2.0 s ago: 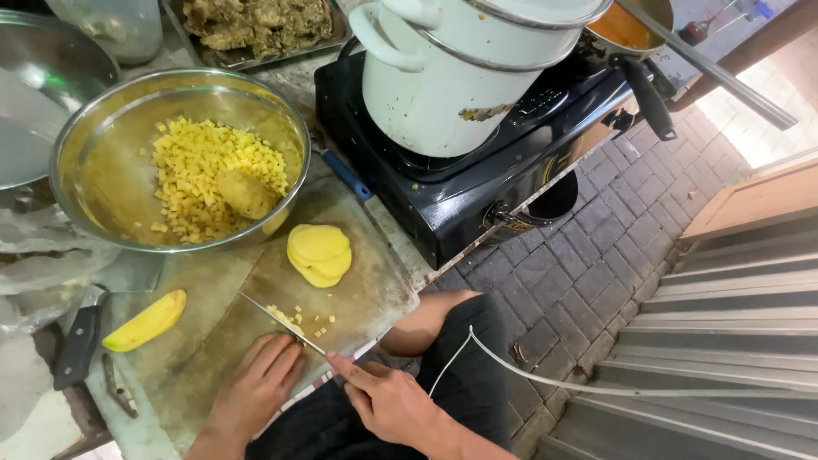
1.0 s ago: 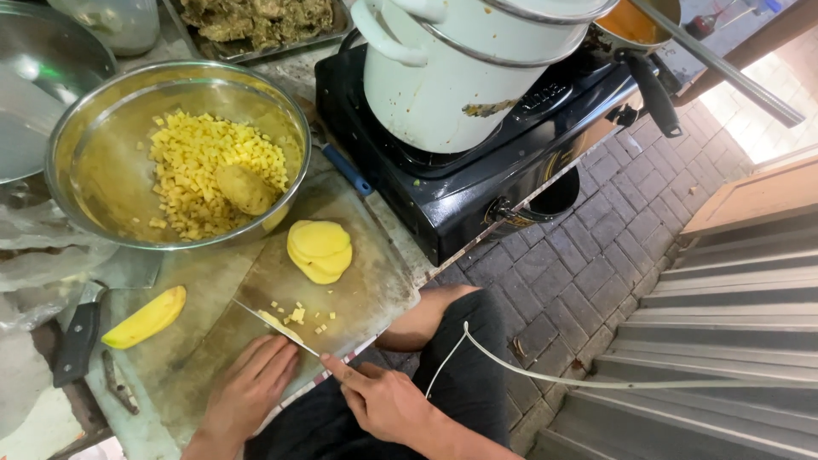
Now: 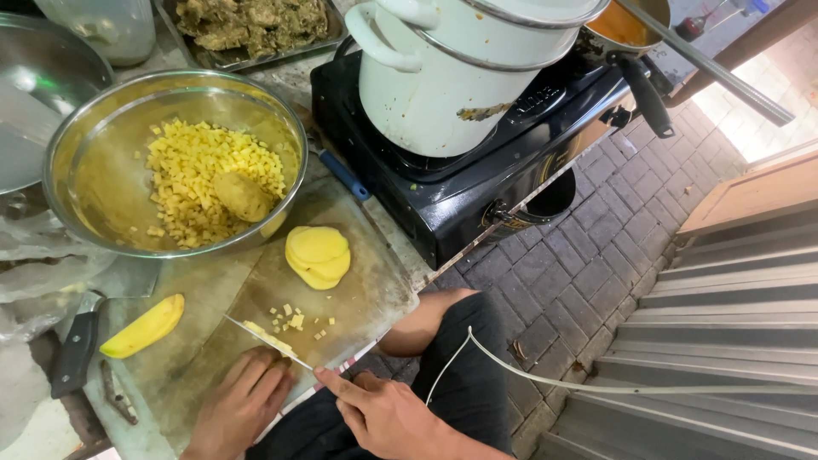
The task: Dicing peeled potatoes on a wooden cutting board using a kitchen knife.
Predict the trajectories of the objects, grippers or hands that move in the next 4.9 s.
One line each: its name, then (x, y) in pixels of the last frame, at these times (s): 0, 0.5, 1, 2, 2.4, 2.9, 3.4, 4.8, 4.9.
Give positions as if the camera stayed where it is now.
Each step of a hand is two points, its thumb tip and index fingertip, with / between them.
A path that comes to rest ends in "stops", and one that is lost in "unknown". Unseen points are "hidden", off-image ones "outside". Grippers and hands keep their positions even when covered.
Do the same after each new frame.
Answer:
long kitchen knife: (298, 360) (299, 354) (296, 362) (289, 355) (289, 362) (289, 369) (284, 354) (274, 371) (275, 368)
left hand: (291, 376)/(284, 369) (290, 377)/(286, 369) (283, 380)/(282, 372) (280, 383)/(277, 370) (272, 389)/(281, 377) (276, 388)/(276, 373) (272, 383)/(272, 375) (252, 419)/(267, 378) (246, 432)/(269, 377)
right hand: (343, 403)/(318, 368) (340, 393)/(317, 359) (335, 400)/(312, 366) (335, 401)/(310, 362) (330, 402)/(306, 366) (332, 410)/(308, 376) (323, 396)/(302, 361) (321, 416)/(296, 377) (323, 413)/(296, 375)

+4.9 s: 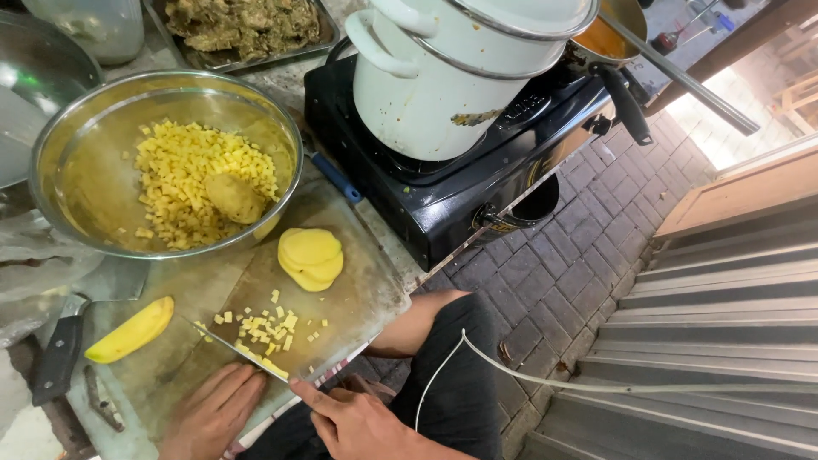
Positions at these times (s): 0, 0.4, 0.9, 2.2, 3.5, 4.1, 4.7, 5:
long kitchen knife: (270, 371) (271, 362) (307, 353) (417, 368) (383, 371) (369, 377) (364, 370) (353, 367)
handful of diced potato: (265, 335) (264, 333) (283, 340) (300, 335) (268, 333) (285, 335) (293, 329) (306, 335)
left hand: (235, 438)/(261, 381) (262, 418)/(261, 378) (282, 381)/(273, 354) (293, 341)/(297, 318) (282, 347)/(221, 306) (300, 349)/(273, 291) (309, 329)/(278, 281) (342, 374)/(303, 305)
right hand: (317, 415)/(291, 377) (317, 406)/(293, 370) (354, 395)/(367, 385) (463, 417)/(469, 397) (426, 404)/(413, 393) (412, 399)/(397, 398) (409, 399)/(394, 394) (399, 398)/(383, 394)

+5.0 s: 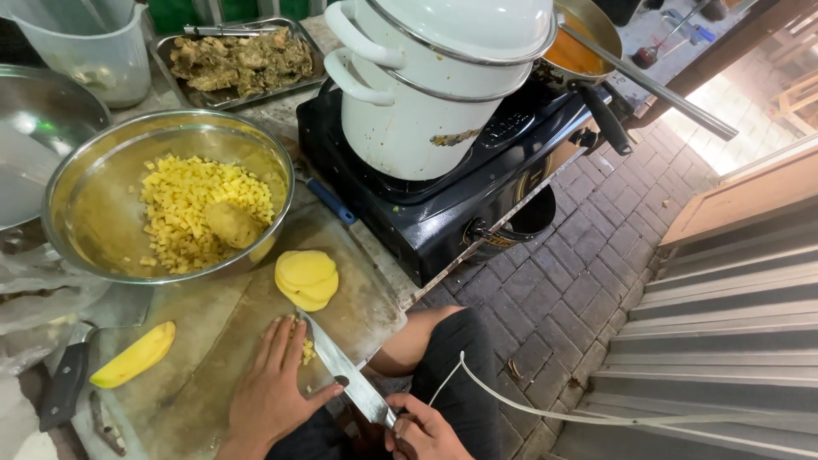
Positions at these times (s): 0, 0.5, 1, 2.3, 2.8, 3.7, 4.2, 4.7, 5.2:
long kitchen knife: (351, 381) (314, 391) (295, 385) (241, 408) (329, 395) (401, 356) (334, 299) (400, 328) (376, 379)
handful of diced potato: (304, 350) (297, 342) hidden (206, 396) (116, 315) hidden hidden hidden hidden
left hand: (340, 387)/(300, 320) (308, 351)/(284, 319) (290, 343)/(283, 322) (184, 378)/(179, 370) (61, 305)/(63, 284) (201, 163)/(179, 139) (278, 289)/(335, 284) (193, 218)/(215, 191) (131, 377)/(122, 340)
right hand: (397, 410)/(381, 406) (338, 422)/(323, 407) (309, 419)/(299, 397) outside/(269, 436) outside/(359, 421) (434, 427)/(425, 393) (379, 364)/(364, 334) (431, 400)/(425, 365) (408, 444)/(402, 405)

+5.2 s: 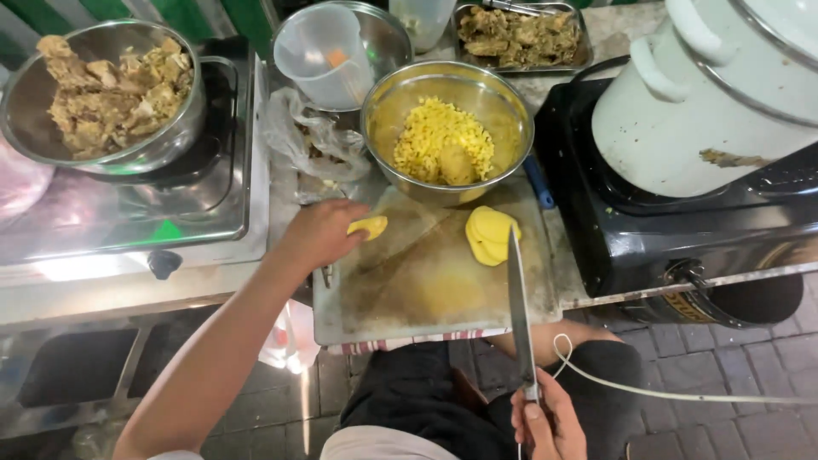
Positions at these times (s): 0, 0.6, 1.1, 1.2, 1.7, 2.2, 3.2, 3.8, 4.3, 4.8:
long kitchen knife: (523, 337) (495, 338) (506, 337) (499, 336) (467, 324) (469, 319) (454, 313) (471, 297) (467, 309) (461, 312)
long peeled potato wedge: (364, 227) (384, 258) (442, 314) (444, 306) (441, 296) stops
left hand: (363, 234)/(366, 209) (380, 261)/(392, 253) (447, 304)/(455, 308) (439, 294)/(460, 293) (433, 299)/(443, 298) (430, 298)/(447, 297) (446, 298)/(447, 291) (447, 310)/(447, 298) (449, 303)/(450, 292) (448, 302)/(449, 289)
right hand: (529, 404)/(535, 372) (510, 399)/(504, 373) (509, 396)/(517, 368) (506, 392)/(517, 359) (480, 377)/(480, 341) (477, 375)/(480, 337) (463, 373)/(462, 334) (486, 364)/(486, 322) (481, 364)/(479, 324) (476, 369)/(475, 331)

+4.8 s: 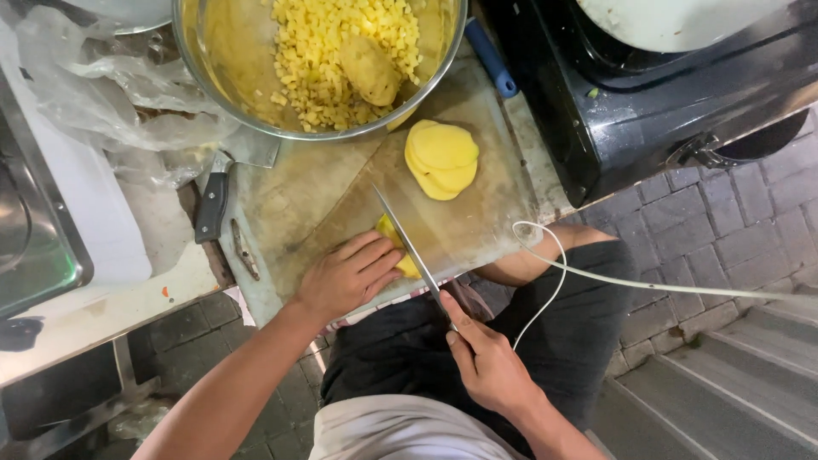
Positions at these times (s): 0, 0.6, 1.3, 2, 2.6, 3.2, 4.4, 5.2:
long kitchen knife: (424, 273) (421, 249) (411, 267) (410, 255) (405, 260) (400, 256) (395, 265) (410, 265)
left hand: (404, 271)/(400, 256) (405, 279)/(405, 263) (401, 273)/(404, 255) (401, 279)/(398, 265) (399, 271)/(392, 259) (390, 277)/(395, 266) (383, 272)/(385, 271) (385, 271)/(385, 266)
right hand: (454, 337)/(445, 292) (452, 296)/(440, 263) (436, 328)/(424, 282) (438, 311)/(427, 267) (431, 329)/(422, 283) (429, 313)/(418, 268) (426, 327)/(415, 281) (439, 320)/(430, 277)

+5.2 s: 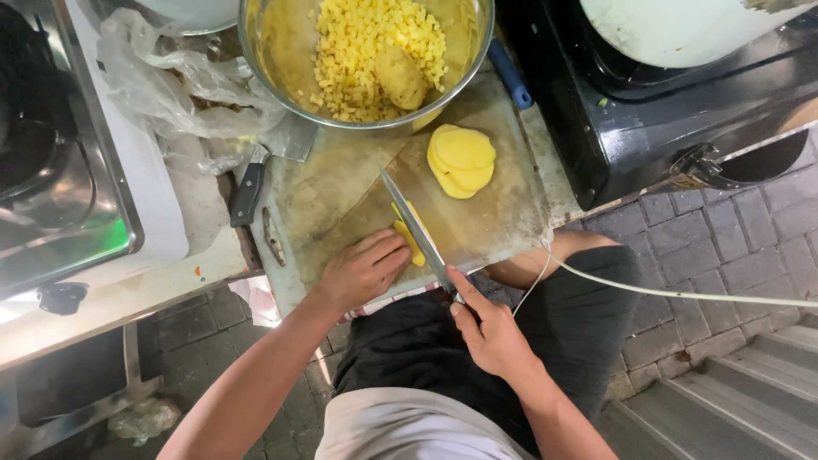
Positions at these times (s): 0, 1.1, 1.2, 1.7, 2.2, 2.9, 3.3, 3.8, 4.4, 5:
long kitchen knife: (432, 256) (449, 270) (451, 259) (474, 238) (505, 266) (494, 286) (459, 281) (457, 276) (461, 280) (451, 263)
long peeled potato wedge: (410, 235) (454, 257) (455, 249) (429, 240) (435, 247) (414, 249) (418, 242) stops
left hand: (410, 258)/(411, 254) (437, 268)/(454, 239) (434, 262)/(451, 238) (404, 243)/(425, 233) (427, 257)/(446, 231) (417, 269)/(380, 231) (418, 259)/(413, 233) (423, 255)/(415, 228) (427, 262)/(422, 253) (428, 258)/(425, 253)
right hand: (458, 308)/(451, 268) (479, 309)/(468, 290) (479, 300)/(467, 280) (501, 292)/(488, 275) (515, 334)/(516, 309) (504, 331)/(505, 298) (478, 337)/(472, 297) (481, 336)/(475, 298) (487, 337)/(478, 301) (489, 330)/(478, 290)

